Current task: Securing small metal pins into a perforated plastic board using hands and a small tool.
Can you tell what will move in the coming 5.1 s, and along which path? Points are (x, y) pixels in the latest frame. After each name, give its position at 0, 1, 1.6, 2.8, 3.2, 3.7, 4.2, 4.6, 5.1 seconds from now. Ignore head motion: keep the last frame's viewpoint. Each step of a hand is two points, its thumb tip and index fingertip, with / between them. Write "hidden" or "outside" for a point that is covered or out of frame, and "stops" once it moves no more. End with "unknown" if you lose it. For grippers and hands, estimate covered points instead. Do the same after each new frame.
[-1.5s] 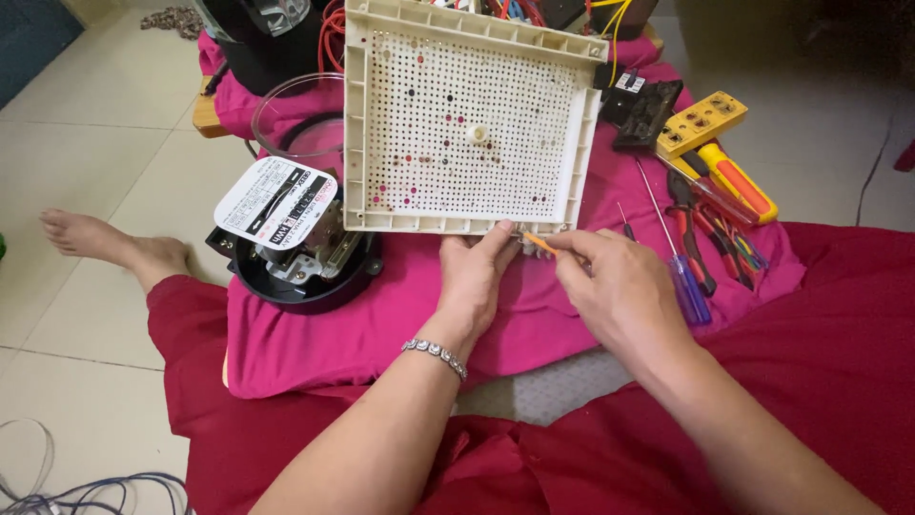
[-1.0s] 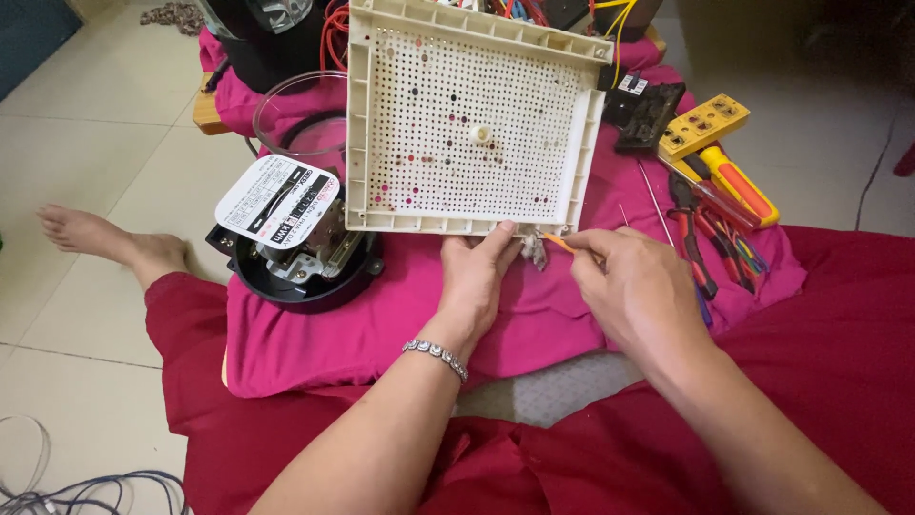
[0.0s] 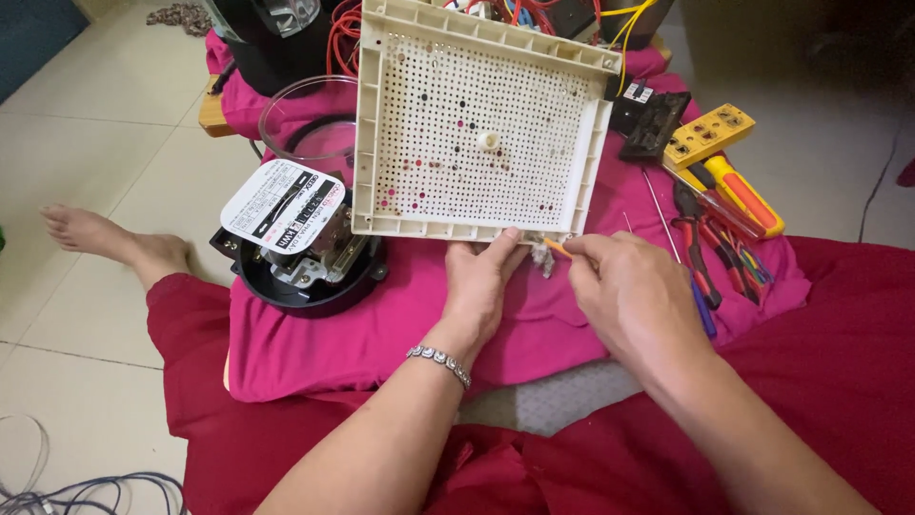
cream perforated plastic board: (480, 127) (489, 126) (487, 125) (486, 129) (486, 126) (485, 129) (493, 125) (499, 123) (492, 129)

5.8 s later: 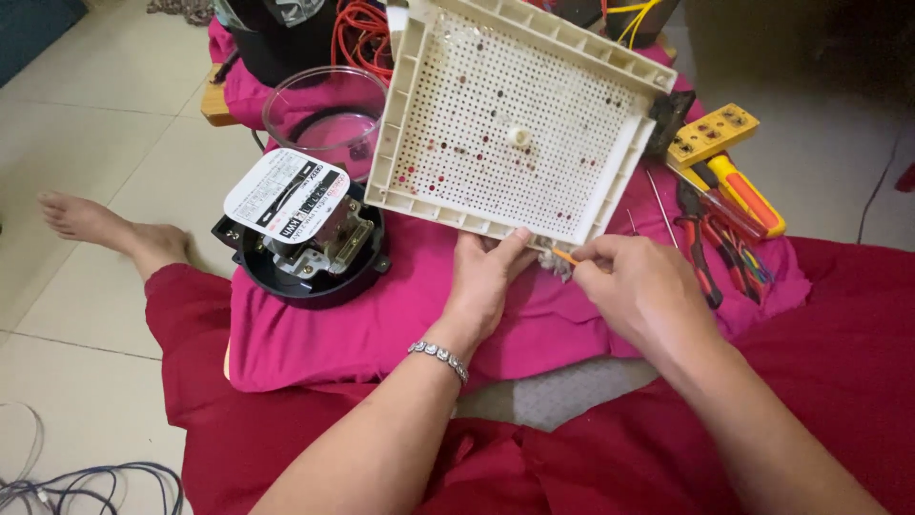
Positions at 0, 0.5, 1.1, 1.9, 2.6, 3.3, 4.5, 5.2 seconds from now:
cream perforated plastic board: (512, 123) (527, 116) (526, 117) (518, 117) (495, 119) stops
small orange screwdriver: (573, 260) (571, 254) (560, 254) (559, 250) (555, 259) (559, 254) (559, 269) (564, 251)
small pale gray rag: (556, 263) (556, 256) (551, 252) (549, 249) (538, 247) stops
left hand: (525, 235)/(495, 209) (532, 236)/(509, 213) (531, 233)/(517, 219) (525, 232)/(505, 211) (516, 231)/(487, 207) stops
right hand: (590, 272)/(575, 267) (586, 263)/(571, 263) (576, 265)/(557, 267) (571, 259)/(560, 264) (570, 274)/(555, 262) (573, 268)/(564, 255) (576, 285)/(557, 274) (576, 262)/(565, 257)

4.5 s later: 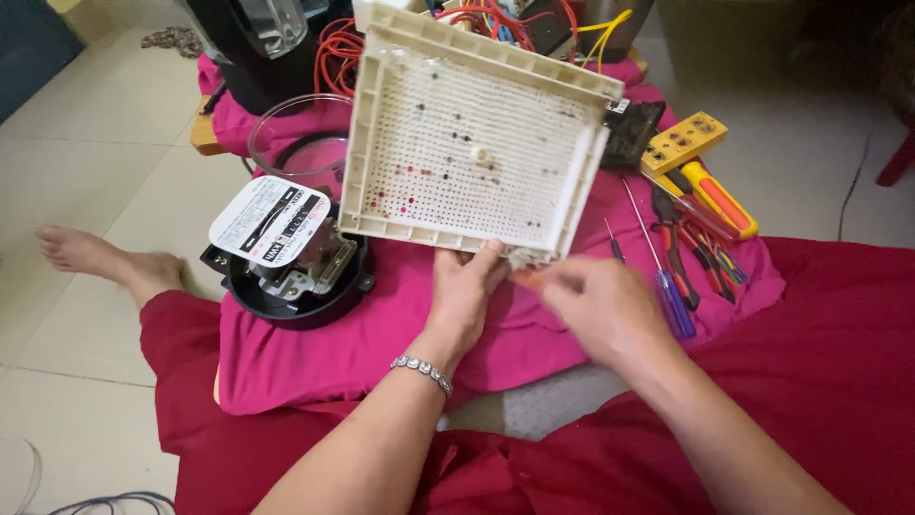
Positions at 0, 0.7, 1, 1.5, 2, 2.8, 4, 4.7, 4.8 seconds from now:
cream perforated plastic board: (475, 142) (471, 137) (472, 135) (467, 146) (467, 149) (461, 153) (483, 162) (451, 129) (442, 129)
small orange screwdriver: (538, 282) (543, 264) (539, 262) (548, 270) (582, 250) (599, 228) (609, 214) (598, 210) (597, 214)
small pale gray rag: (525, 260) (516, 259) (515, 260) (511, 266) (516, 262) (559, 269) (575, 259) (544, 258) (536, 259)
left hand: (497, 245)/(466, 221) (500, 241)/(469, 217) (500, 244)/(468, 219) (490, 243)/(466, 223) (493, 236)/(467, 218) (489, 236)/(461, 219) (555, 256)/(546, 240) (527, 240)/(518, 230) (518, 240)/(509, 231)
right hand: (554, 296)/(537, 287) (555, 274)/(545, 269) (546, 272)/(541, 272) (560, 273)/(550, 265) (567, 281)/(569, 257) (588, 255)/(585, 254) (597, 238)/(589, 244) (598, 234)/(594, 232) (605, 245)/(602, 227)

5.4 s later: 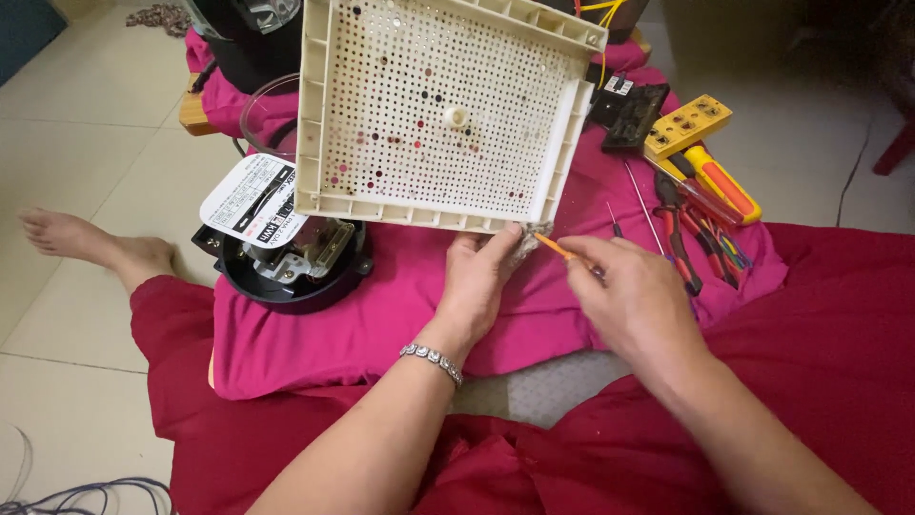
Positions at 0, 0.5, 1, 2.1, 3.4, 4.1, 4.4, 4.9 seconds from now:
small orange screwdriver: (560, 250) (546, 255) (553, 255) (555, 252) (541, 256) (548, 254) (556, 254) (553, 249)
left hand: (519, 226)/(507, 217) (502, 217)/(501, 219) (495, 216)/(494, 216) (496, 215)/(495, 212) (501, 222)/(501, 221) (500, 222)/(502, 221) (503, 220)/(505, 219) (494, 219)/(497, 215)
right hand: (576, 269)/(563, 250) (554, 267)/(546, 255) (563, 268)/(552, 256) (575, 269)/(560, 255) (553, 269)/(543, 256) (557, 263)/(546, 257) (564, 264)/(555, 260) (566, 262)/(556, 252)

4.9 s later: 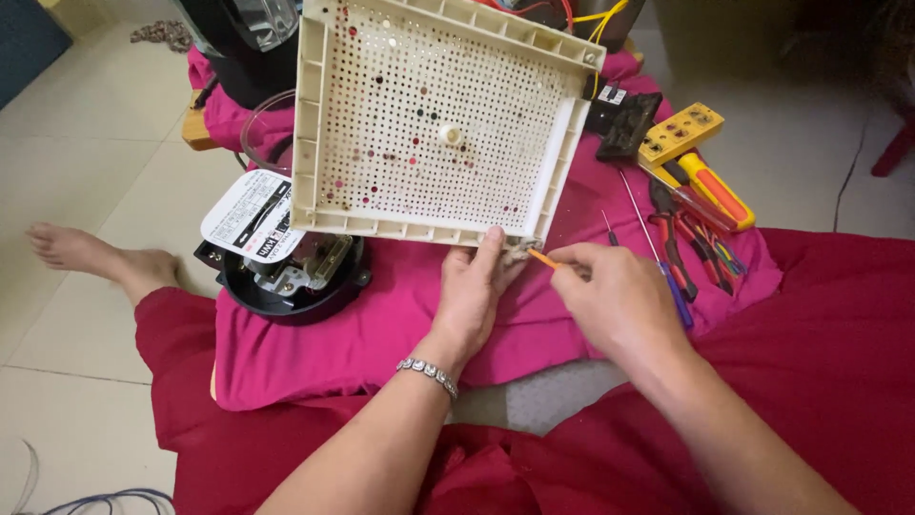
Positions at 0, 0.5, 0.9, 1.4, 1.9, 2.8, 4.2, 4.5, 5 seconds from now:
cream perforated plastic board: (437, 123) (437, 119) (437, 111) (466, 125) (468, 126) (455, 122) (441, 123) stops
small orange screwdriver: (550, 262) (553, 269) (532, 261) (519, 276) (523, 286) (524, 275) (515, 285) (502, 274) (516, 260)
small pale gray rag: (515, 253) (512, 252) (507, 251) (498, 270) (498, 275) (495, 269) (486, 273) (485, 269) (496, 248)
left hand: (493, 232)/(495, 228) (489, 232)/(490, 229) (483, 230)/(480, 229) (489, 252)/(483, 245) (492, 251)/(485, 243) (485, 245)/(481, 240) (471, 242)/(473, 237) (470, 239)/(473, 234) (474, 214)/(479, 215)
right hand: (564, 275)/(554, 264) (569, 284)/(555, 271) (543, 272)/(529, 263) (537, 288)/(525, 279) (534, 296)/(525, 286) (536, 292)/(524, 276) (527, 298)/(514, 285) (520, 289)/(504, 275) (532, 282)/(516, 259)

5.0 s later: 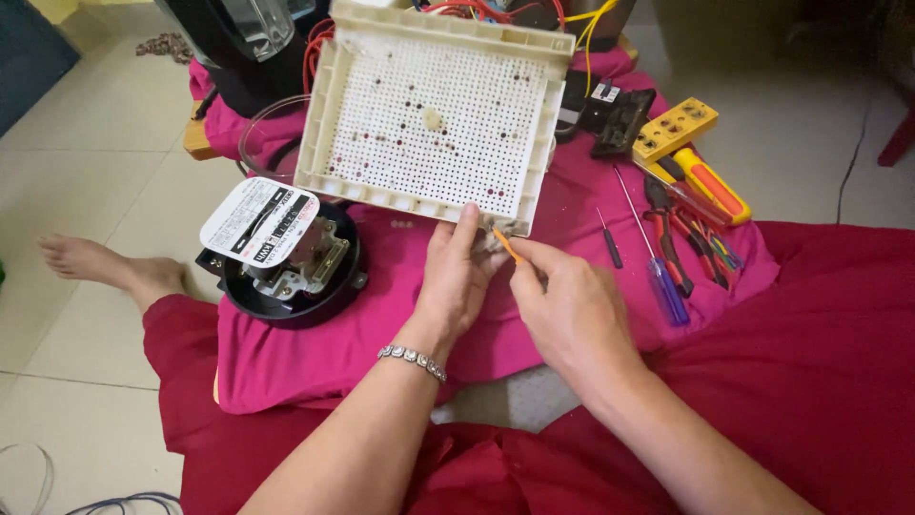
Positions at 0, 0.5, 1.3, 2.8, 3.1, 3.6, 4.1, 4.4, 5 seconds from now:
cream perforated plastic board: (430, 119) (442, 96) (436, 102) (465, 120) (466, 119) (459, 118) (461, 112) (492, 110) (490, 107)
small orange screwdriver: (510, 250) (499, 280) (569, 276) (581, 266) (567, 284) (522, 263) (582, 275) (567, 282) (549, 267)
small pale gray rag: (492, 240) (512, 240) (541, 274) (533, 266) (530, 265) (504, 258) (529, 263) (528, 266) (514, 261)
left hand: (469, 208)/(475, 209) (480, 197)/(478, 194) (456, 211)/(448, 200) (476, 240)/(462, 210) (479, 238)/(464, 210) (474, 236)/(457, 208) (474, 235)/(458, 204) (492, 237)/(478, 204) (501, 236)/(483, 207)
right hand: (526, 271)/(510, 250) (516, 302)/(493, 288) (590, 294)/(573, 279) (610, 279)/(593, 269) (592, 292)/(580, 288) (544, 274)/(532, 265) (613, 281)/(598, 278) (592, 291)/(578, 286) (573, 284)/(560, 270)

